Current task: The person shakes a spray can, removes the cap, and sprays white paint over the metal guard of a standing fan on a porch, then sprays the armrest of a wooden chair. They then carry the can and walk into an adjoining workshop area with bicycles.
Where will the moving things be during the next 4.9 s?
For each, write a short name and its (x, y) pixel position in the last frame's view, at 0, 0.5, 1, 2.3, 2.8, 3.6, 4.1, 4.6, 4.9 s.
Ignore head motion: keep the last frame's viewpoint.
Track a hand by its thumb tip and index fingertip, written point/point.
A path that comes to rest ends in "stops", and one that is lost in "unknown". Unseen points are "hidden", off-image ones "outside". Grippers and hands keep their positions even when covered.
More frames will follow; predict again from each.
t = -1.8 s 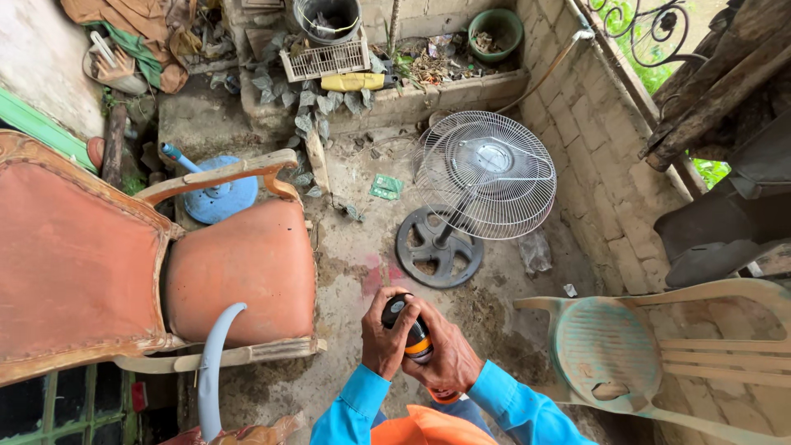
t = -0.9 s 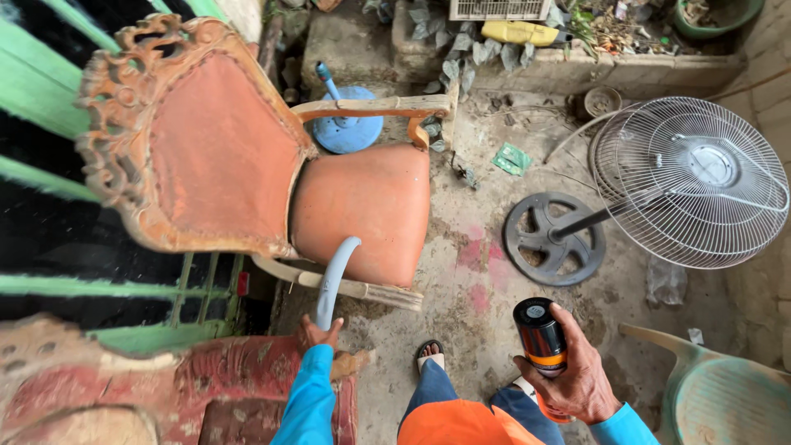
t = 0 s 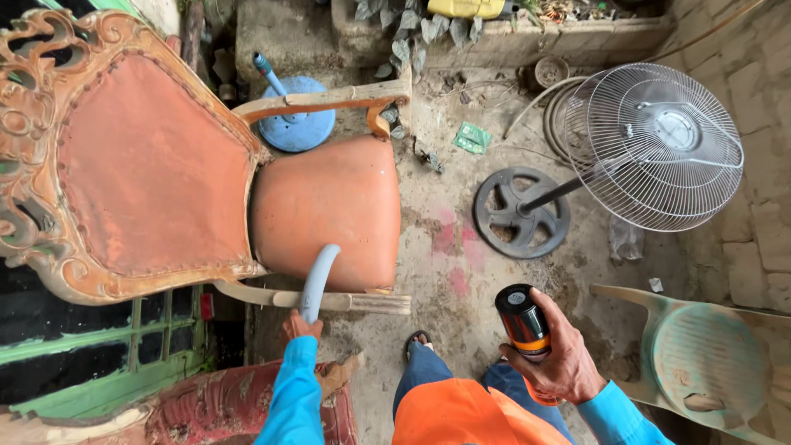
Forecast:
orange-labelled spray can: (531, 345) (540, 347) (560, 360) (558, 357) (532, 392) (607, 429) (519, 407) (417, 374) (419, 356)
black spray can cap: (519, 310) (525, 311) (548, 324) (548, 322) (510, 357) outside outside outside outside
curved blue-grey plastic piece: (315, 282) (373, 297) (389, 307) stops
left hand: (324, 309)/(300, 300) (354, 314)/(355, 285) (371, 315)/(385, 287) (388, 326)/(385, 272) (536, 388)/(519, 339) (541, 428)/(520, 421) outside outside outside
right hand: (507, 355)/(535, 291) (513, 353)/(542, 292) (532, 364)/(565, 306) (532, 363)/(566, 305) (513, 404)/(527, 343) (586, 442)/(584, 390) (494, 404)/(508, 363) (400, 363)/(419, 330) (405, 343)/(423, 314)

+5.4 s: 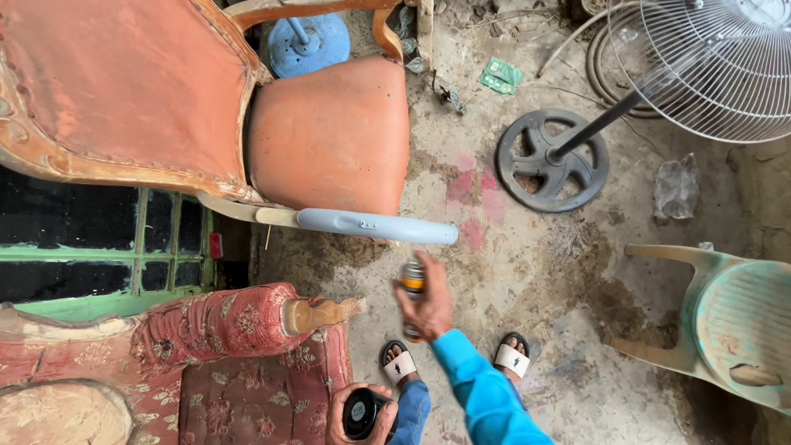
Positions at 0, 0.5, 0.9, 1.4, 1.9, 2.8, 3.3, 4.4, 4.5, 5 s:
orange-labelled spray can: (413, 294) (474, 292) (481, 294) (435, 263) (457, 261) (472, 253) (499, 266) (368, 285) (371, 284) (458, 293)
black spray can cap: (363, 413) (368, 409) (397, 410) (401, 409) (424, 401) (443, 397) (443, 400) (370, 414) (371, 412) (373, 408)
left hand: (391, 403)/(366, 383) (396, 396)/(371, 381) (424, 401)/(398, 382) (429, 395)/(400, 383) (451, 390)/(422, 376) (469, 382)/(436, 370) (469, 386)/(440, 376) (399, 407)/(375, 390) (400, 406)/(376, 388) (402, 402)/(379, 380)
right hand: (398, 288)/(416, 253) (463, 272)/(491, 249) (467, 278)/(493, 251) (418, 253)/(430, 218) (440, 255)/(446, 218) (454, 249)/(457, 214) (483, 256)/(494, 225) (351, 285)/(372, 253) (355, 285)/(375, 253) (447, 281)/(473, 259)

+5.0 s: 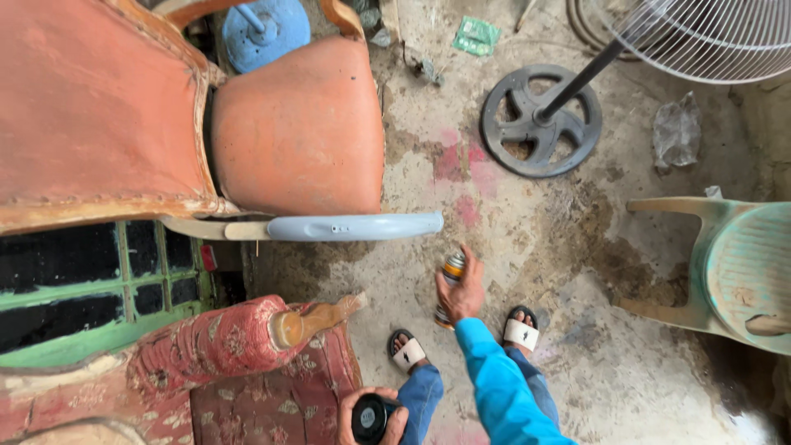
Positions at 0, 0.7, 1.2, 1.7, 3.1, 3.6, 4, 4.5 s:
orange-labelled spray can: (450, 283) (403, 272) (372, 270) (464, 252) (419, 248) (402, 258) (364, 261) (468, 252)
black spray can cap: (371, 418) (356, 402) (349, 360) (400, 314) (355, 255) (340, 279) (328, 290) (368, 269)
left hand: (401, 408)/(375, 388) (387, 396)/(363, 373) (382, 352)/(359, 331) (432, 304)/(404, 289) (372, 238)/(345, 233) (359, 261)/(330, 257) (349, 270)/(320, 263) (390, 250)/(360, 244)
right hand: (437, 272)/(460, 245) (386, 266)/(405, 230) (354, 271)/(366, 230) (444, 244)/(455, 206) (404, 252)/(405, 209) (386, 262)/(396, 220) (347, 270)/(354, 226) (450, 244)/(458, 208)

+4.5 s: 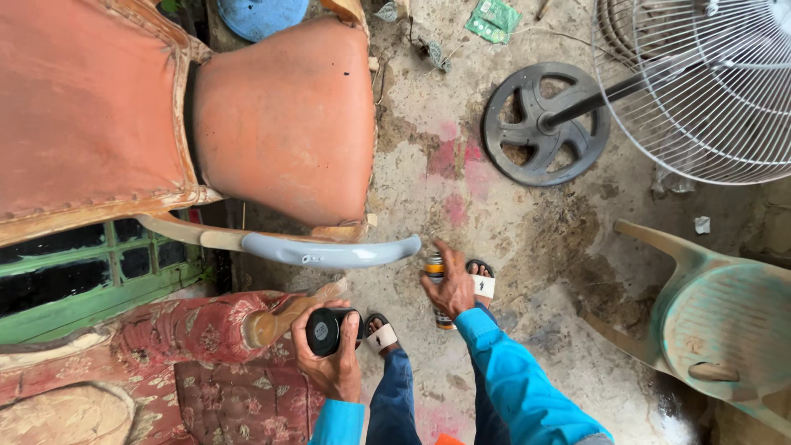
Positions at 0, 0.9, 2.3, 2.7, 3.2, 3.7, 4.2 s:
orange-labelled spray can: (439, 287) (428, 300) (241, 314) (305, 311) (258, 316) (228, 290) (285, 334)
black spray can cap: (329, 331) (321, 354) (149, 401) (145, 387) (140, 389) stops
left hand: (353, 313)/(325, 303) (342, 336)/(317, 327) (176, 392)/(151, 375) (171, 379)/(150, 362) (167, 378)/(144, 360) (166, 382)/(144, 363) (163, 375)/(138, 361)
right hand: (423, 276)/(435, 241) (414, 289)/(432, 256) (230, 309)/(240, 285) (294, 295)/(312, 277) (248, 303)/(265, 278) (216, 289)/(229, 253) (276, 328)/(270, 292)

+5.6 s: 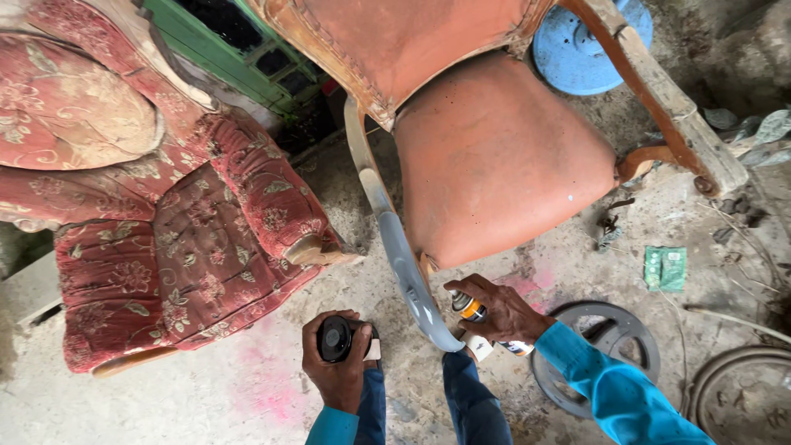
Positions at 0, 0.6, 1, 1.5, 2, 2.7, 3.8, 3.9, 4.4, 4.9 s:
orange-labelled spray can: (482, 318) (491, 253) (443, 260) (378, 261) (353, 248) (385, 323) outside outside outside outside
black spray can cap: (336, 339) (322, 341) (299, 348) (259, 367) (231, 375) (227, 395) outside outside outside outside
left hand: (367, 330)/(338, 315) (353, 332)/(323, 316) (331, 339)/(301, 322) (289, 363)/(262, 343) (259, 372)/(235, 351) (257, 396)/(235, 371) outside outside outside outside
right hand: (466, 326)/(448, 287) (467, 251)/(485, 212) (424, 262)/(432, 220) (368, 267)/(358, 230) (350, 257)/(332, 219) (376, 323)/(374, 284) outside outside outside outside

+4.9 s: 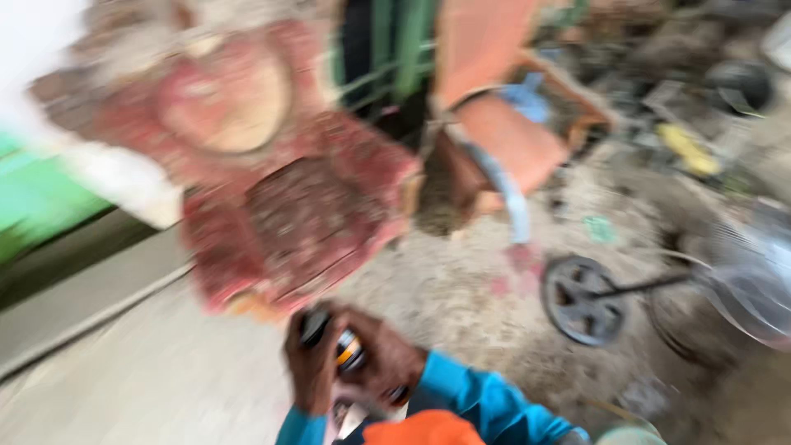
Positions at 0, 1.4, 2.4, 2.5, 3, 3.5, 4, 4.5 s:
orange-labelled spray can: (350, 352) outside hidden hidden hidden hidden hidden hidden
black spray can cap: (314, 328) outside hidden hidden hidden hidden hidden hidden
left hand: (340, 322)/(328, 315) outside unknown
right hand: (334, 377)/(321, 315) outside unknown

